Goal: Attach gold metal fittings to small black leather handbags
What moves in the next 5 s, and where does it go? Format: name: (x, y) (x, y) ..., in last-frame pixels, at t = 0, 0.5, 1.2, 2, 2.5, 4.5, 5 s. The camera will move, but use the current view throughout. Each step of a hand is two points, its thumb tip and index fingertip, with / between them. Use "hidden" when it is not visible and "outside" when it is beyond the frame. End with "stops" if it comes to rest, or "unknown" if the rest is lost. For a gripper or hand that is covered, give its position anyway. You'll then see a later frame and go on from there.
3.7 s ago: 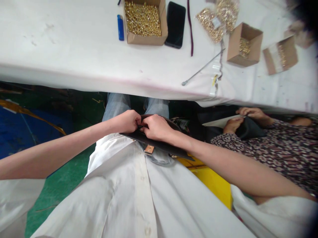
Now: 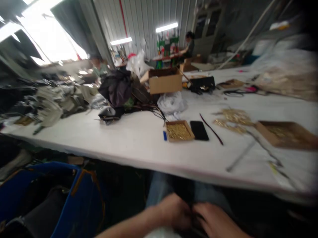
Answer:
small black leather handbag with gold clasp: (195, 229) outside outside outside outside hidden hidden
left hand: (193, 216)/(188, 214) (189, 220)/(193, 222) (188, 216)/(195, 219) (197, 225)/(200, 232) (194, 222)/(197, 227) unknown

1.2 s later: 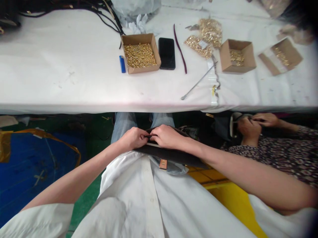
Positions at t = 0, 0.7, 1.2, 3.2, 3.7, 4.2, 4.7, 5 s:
small black leather handbag with gold clasp: (167, 151) (175, 154) (168, 152) hidden hidden (158, 149) (169, 149) (167, 145)
left hand: (145, 139)/(150, 139) (150, 145)/(152, 147) (149, 141)/(151, 143) unknown
right hand: (152, 138)/(151, 139) (156, 142)/(155, 143) (161, 138)/(161, 137) (141, 50)/(138, 52) unknown

